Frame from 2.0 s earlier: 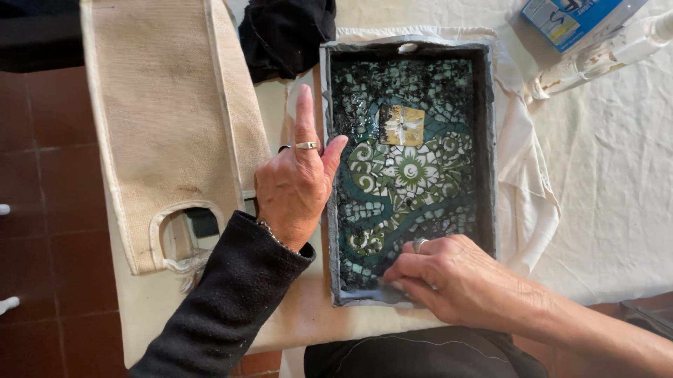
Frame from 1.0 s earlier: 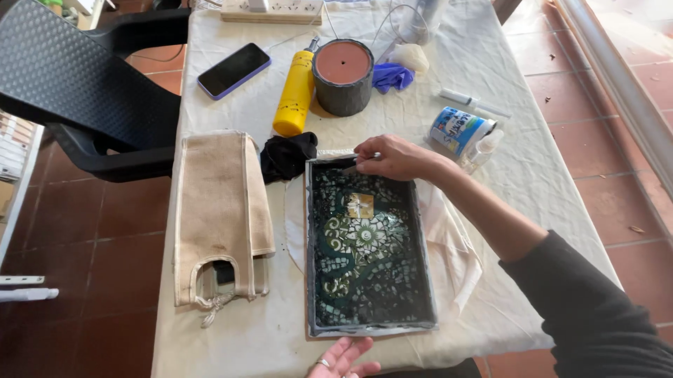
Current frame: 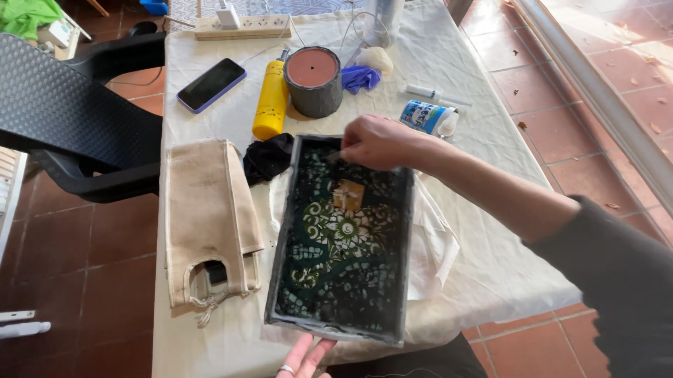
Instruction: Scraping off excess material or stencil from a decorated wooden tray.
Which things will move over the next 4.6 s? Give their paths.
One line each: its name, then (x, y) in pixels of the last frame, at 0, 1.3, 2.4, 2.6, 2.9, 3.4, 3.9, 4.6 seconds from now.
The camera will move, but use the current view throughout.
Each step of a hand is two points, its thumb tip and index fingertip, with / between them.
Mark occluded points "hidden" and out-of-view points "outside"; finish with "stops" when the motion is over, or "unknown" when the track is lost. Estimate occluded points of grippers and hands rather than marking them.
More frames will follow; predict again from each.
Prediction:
gray mosaic wooden tray: (341, 239) (386, 237) stops
small white-handled knife: (336, 156) (312, 232) (320, 222) (331, 220) (314, 217) (362, 210) (310, 219) (335, 215)
right hand: (349, 154)/(354, 156) (332, 254)/(316, 233) (334, 244)/(320, 219) (344, 245)/(333, 218) (327, 239)/(316, 216) (374, 232)/(366, 207) (323, 238)/(313, 216) (350, 240)/(338, 214)

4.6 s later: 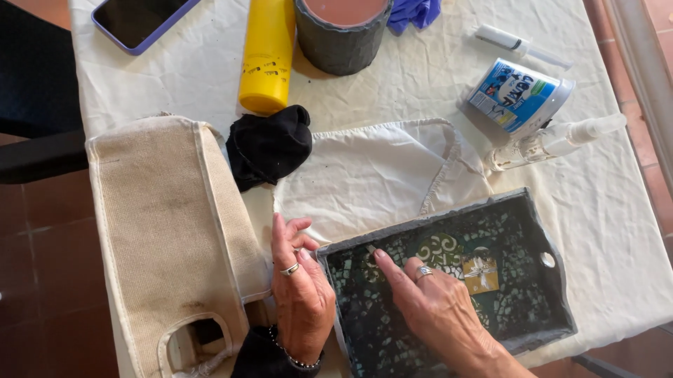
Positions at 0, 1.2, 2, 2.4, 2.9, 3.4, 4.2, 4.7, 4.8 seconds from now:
small white-handled knife: (373, 251) (346, 275) (348, 273) (340, 267) (360, 324) (349, 320) (359, 334) (370, 335) (369, 332)
right hand: (397, 289)/(381, 253) (368, 310)/(351, 272) (374, 315)/(356, 276) (363, 306)/(348, 270) (387, 364)/(367, 324) (368, 361)/(356, 322) (383, 375)/(369, 337) (394, 372)/(381, 337) (391, 372)/(379, 333)

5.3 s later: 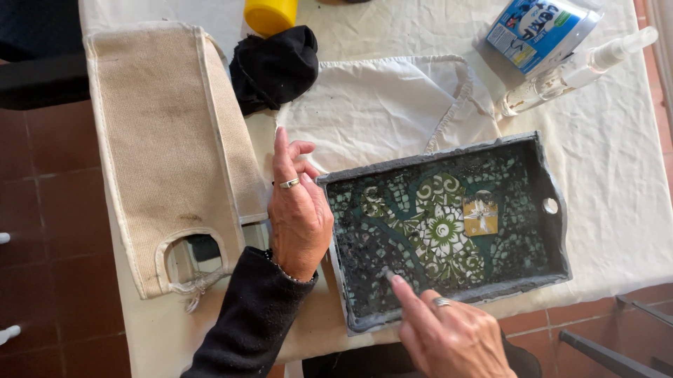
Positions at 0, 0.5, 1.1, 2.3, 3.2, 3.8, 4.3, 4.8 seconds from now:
small white-handled knife: (390, 276) (481, 291) (494, 304) stops
clear spray bottle: (573, 75) (573, 75) (573, 75) (403, 326) (415, 318) (412, 299) (442, 281) (398, 284)
left hand: (307, 179)/(285, 129) (303, 182)/(280, 131) (306, 192)/(284, 142) (228, 175)/(147, 130) (205, 176)/(111, 140) (205, 174)/(110, 137) (206, 176)/(113, 137) (208, 175)/(118, 132)
right hand: (412, 310)/(403, 271) (473, 300)/(500, 293) (534, 112)/(638, 35) (398, 347)/(391, 292) (409, 325)/(403, 276) (406, 317)/(401, 263) (431, 304)/(433, 244) (396, 300)/(393, 245)

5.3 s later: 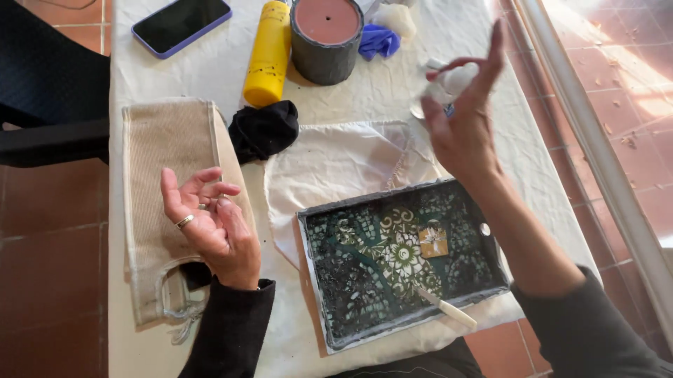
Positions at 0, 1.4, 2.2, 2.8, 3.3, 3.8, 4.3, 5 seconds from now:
small white-handled knife: (447, 308) (447, 301) (380, 303) (382, 297) (374, 291) (376, 290) (375, 290) (383, 285)
clear spray bottle: (447, 89) (385, 97) stops
left hand: (226, 209)/(173, 171) (289, 207)/(277, 169) (292, 203)/(283, 167) stops
right hand: (430, 103)/(498, 35) (444, 322)/(443, 294) (397, 322)/(377, 300) (404, 321)/(386, 298) (395, 316)/(380, 295) (397, 320)/(381, 294) (397, 317)/(380, 292) (404, 313)/(388, 289)

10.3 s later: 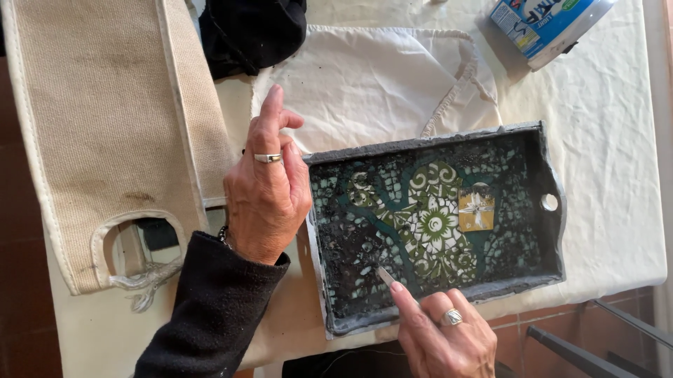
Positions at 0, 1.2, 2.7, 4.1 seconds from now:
small white-handled knife: (387, 278) (378, 282) (440, 290) (375, 305)
left hand: (286, 141)/(275, 91) (286, 141)/(275, 89) (303, 142)/(287, 92) (327, 146)/(282, 90)
right hand: (409, 313)/(395, 284) (401, 318)/(385, 291) (451, 308)/(416, 294) (402, 315)/(374, 303)

